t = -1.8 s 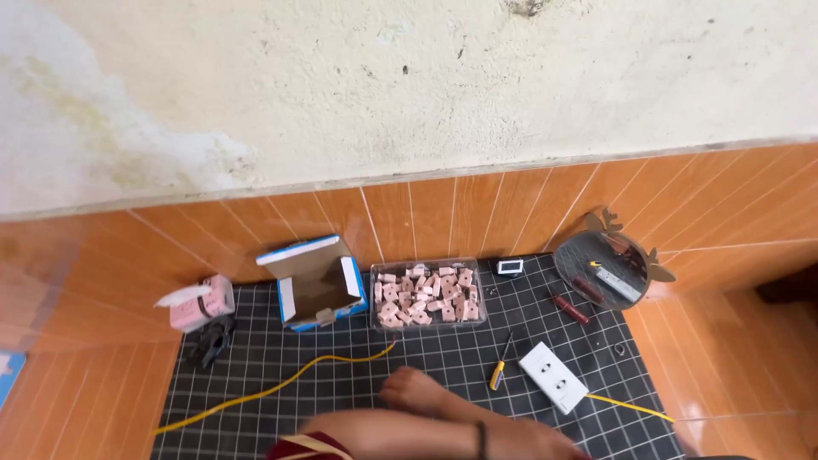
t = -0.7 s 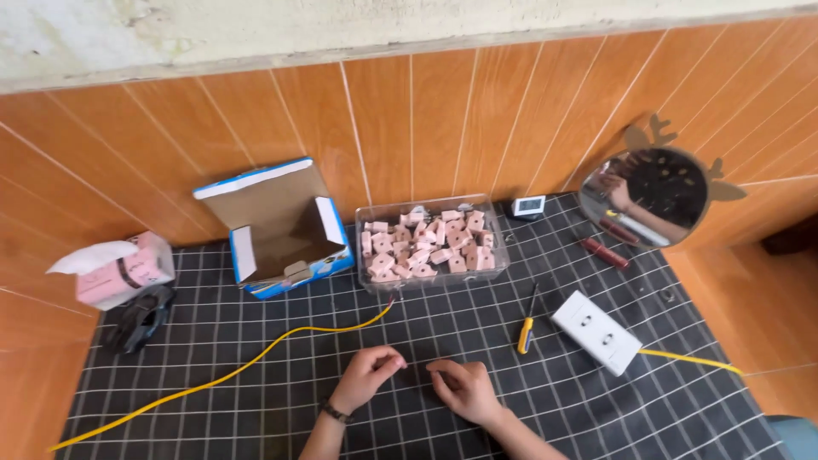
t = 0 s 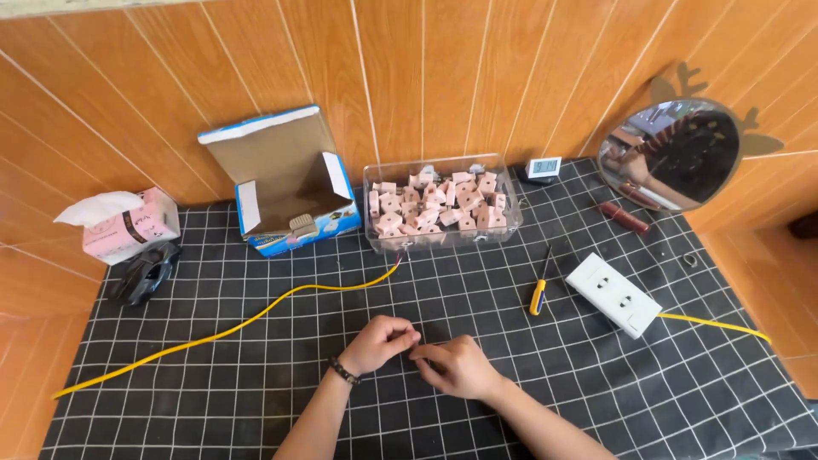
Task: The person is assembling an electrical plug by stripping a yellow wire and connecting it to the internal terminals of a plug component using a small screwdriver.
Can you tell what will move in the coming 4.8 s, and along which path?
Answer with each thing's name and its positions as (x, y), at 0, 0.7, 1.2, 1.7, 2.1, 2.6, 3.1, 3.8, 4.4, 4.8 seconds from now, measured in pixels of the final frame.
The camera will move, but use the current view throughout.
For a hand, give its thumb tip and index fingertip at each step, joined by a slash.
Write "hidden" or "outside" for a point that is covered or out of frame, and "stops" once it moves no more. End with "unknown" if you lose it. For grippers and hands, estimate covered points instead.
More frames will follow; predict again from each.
yellow-handled screwdriver: (541, 286) (541, 286) (541, 286) (541, 286) (541, 286) (541, 286) (541, 286) (541, 286) (522, 300) (430, 328)
left hand: (415, 343)/(414, 355) (428, 343)/(428, 353) (438, 339)/(439, 349) (436, 338)/(435, 349) (435, 335)/(435, 346) (435, 334)/(436, 345) (442, 342)/(442, 347) (440, 345)/(433, 352) (440, 345)/(439, 353) (445, 337)/(449, 341)
right hand: (425, 368)/(417, 361) (431, 379)/(425, 376) (446, 367)/(436, 361) (444, 368)/(435, 363) (443, 364)/(435, 362) (444, 368)/(437, 361) (438, 380)/(431, 379) (442, 425)/(444, 419) (522, 317)/(538, 339) (443, 344)/(459, 349)

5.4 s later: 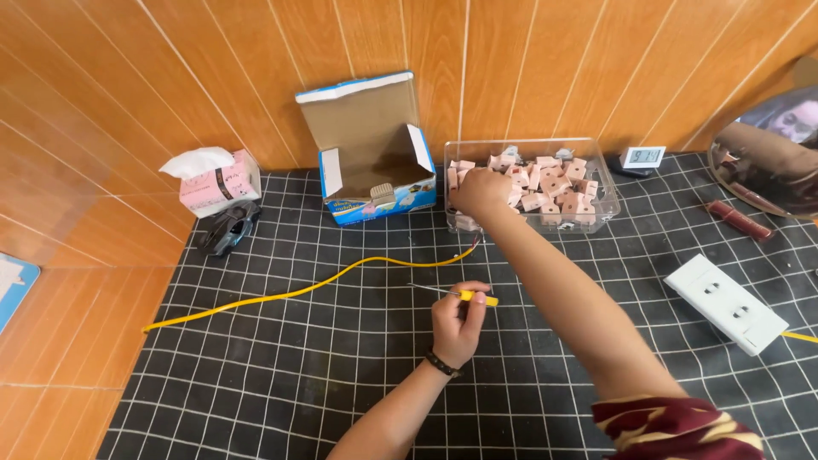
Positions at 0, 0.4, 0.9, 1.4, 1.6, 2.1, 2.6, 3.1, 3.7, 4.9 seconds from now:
yellow-handled screwdriver: (463, 295) (465, 298) (484, 296) (499, 300) (508, 303) (512, 309) stops
blue cardboard box: (373, 157) (373, 157) (373, 157) (373, 157) (373, 157) (373, 157) (380, 154) (373, 149) (352, 156) (370, 173)
pink electrical plug: hidden (482, 180) (542, 296) (534, 309) (531, 309) (531, 310) (530, 312) (529, 311) (528, 312) (522, 317)
left hand: (477, 291)/(487, 288) (482, 296)/(491, 294) (491, 295)/(490, 307) (499, 308)/(490, 296) (504, 311)/(492, 288) (375, 208)/(383, 176) (386, 198)/(389, 198) (381, 212)/(386, 205) (375, 208)/(376, 205) (405, 177)/(433, 144)
right hand: (448, 191)/(475, 183) (481, 185)/(494, 201) (552, 291)/(533, 283) (529, 317)/(524, 296) (527, 317)/(521, 297) (530, 320)/(524, 300) (527, 324)/(524, 302) (526, 324)/(522, 302) (526, 326)/(523, 302) (521, 336)/(519, 309)

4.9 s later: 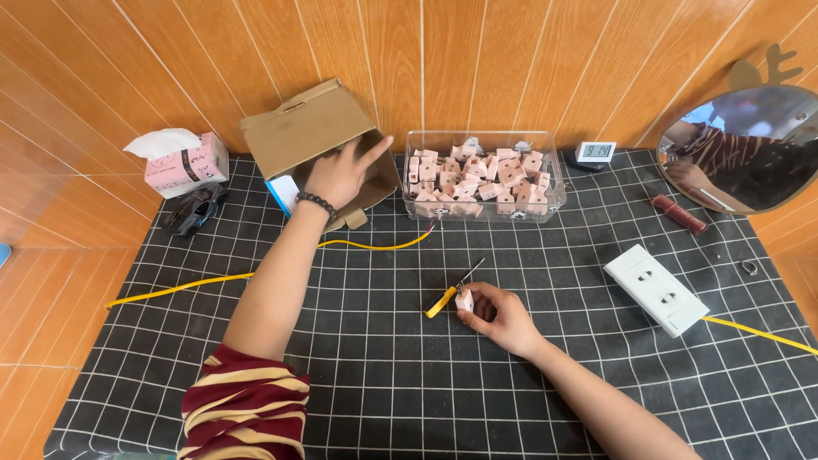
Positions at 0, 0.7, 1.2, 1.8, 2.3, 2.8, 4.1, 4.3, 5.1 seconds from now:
blue cardboard box: (323, 160) (306, 167) (309, 178) (320, 179) (322, 175) (319, 177) (314, 171) stops
left hand: (361, 164)/(386, 134) (375, 140)/(380, 138) (340, 145)/(361, 136) (369, 145)/(375, 145) (363, 155)/(379, 129) (257, 194)/(234, 148) (278, 219)/(269, 179) (288, 219)/(280, 196) (358, 250)/(346, 237)

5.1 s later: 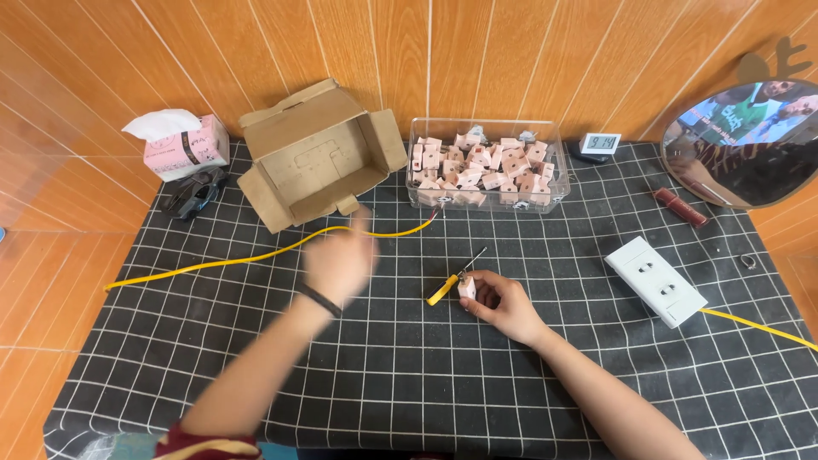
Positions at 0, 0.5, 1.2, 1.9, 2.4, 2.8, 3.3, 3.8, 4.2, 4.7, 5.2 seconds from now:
yellow-handled screwdriver: (452, 280) (432, 258) (429, 264) (438, 269) (441, 273) (435, 274) (435, 275) (439, 277) (433, 271) stops
pink electrical plug: (467, 289) (501, 260) (496, 261) (499, 265) (495, 264) (495, 260) (498, 261) (497, 260) (493, 262) stops
left hand: (361, 236)/(348, 223) (422, 270)/(429, 252) (427, 269)/(427, 254) (433, 274)/(441, 264) (434, 279)/(448, 272) (421, 261)/(435, 275) (419, 261)/(434, 266) (421, 265)/(437, 272) (429, 269)/(436, 266) (413, 259)/(426, 265) (416, 263)/(429, 270)
right hand: (463, 306)/(464, 280) (492, 271)/(495, 251) (508, 260)/(495, 245) (515, 260)/(502, 263) (506, 259)/(504, 268) (490, 273)/(504, 258) (491, 274)/(502, 264) (493, 272)/(504, 262) (490, 273)/(501, 264) stops

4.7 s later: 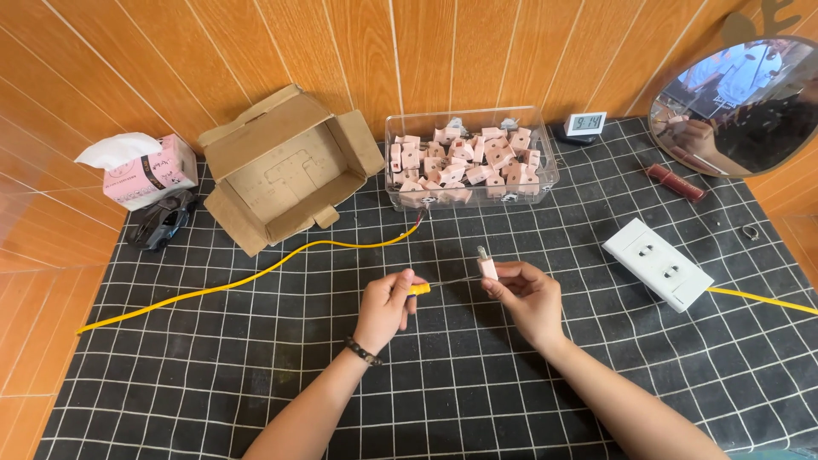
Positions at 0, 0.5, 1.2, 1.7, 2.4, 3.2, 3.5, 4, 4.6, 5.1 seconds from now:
left hand: (405, 271)/(420, 276) (409, 275)/(423, 280) (429, 290)/(428, 264) (426, 288)/(426, 262) (413, 276)/(425, 287) (427, 291)/(427, 275) (418, 278)/(426, 286) (413, 276)/(424, 284) (412, 275)/(422, 284) (423, 286)/(424, 275)
right hand: (483, 282)/(493, 270) (485, 283)/(493, 270) (488, 280)/(497, 267) (486, 280)/(496, 268) (485, 281)/(494, 269) (485, 281)/(495, 270) (485, 278)/(493, 270) (485, 277)/(492, 269) (483, 278)/(490, 271) (494, 267)/(492, 253)

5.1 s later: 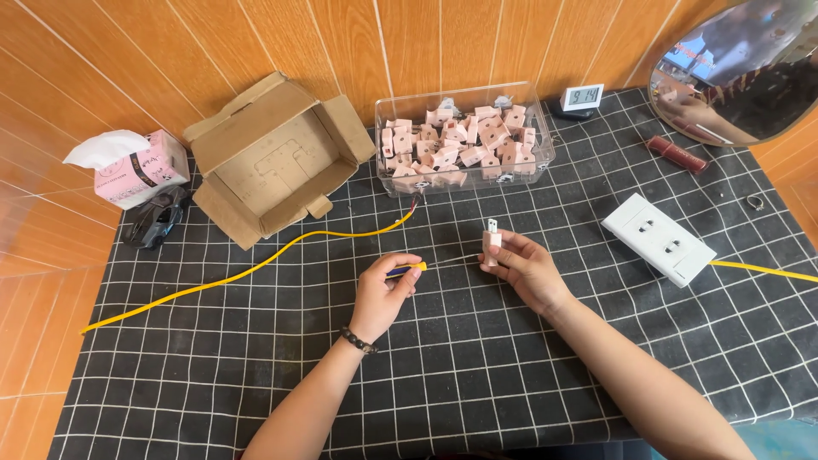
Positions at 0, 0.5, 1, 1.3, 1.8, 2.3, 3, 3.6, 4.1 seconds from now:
left hand: (417, 269)/(419, 258) (417, 266)/(420, 258) (428, 276)/(422, 262) (427, 274)/(423, 261) (414, 268)/(421, 260) (404, 257)/(420, 261) (421, 274)/(421, 251) (406, 259)/(419, 268) (408, 261)/(420, 269)

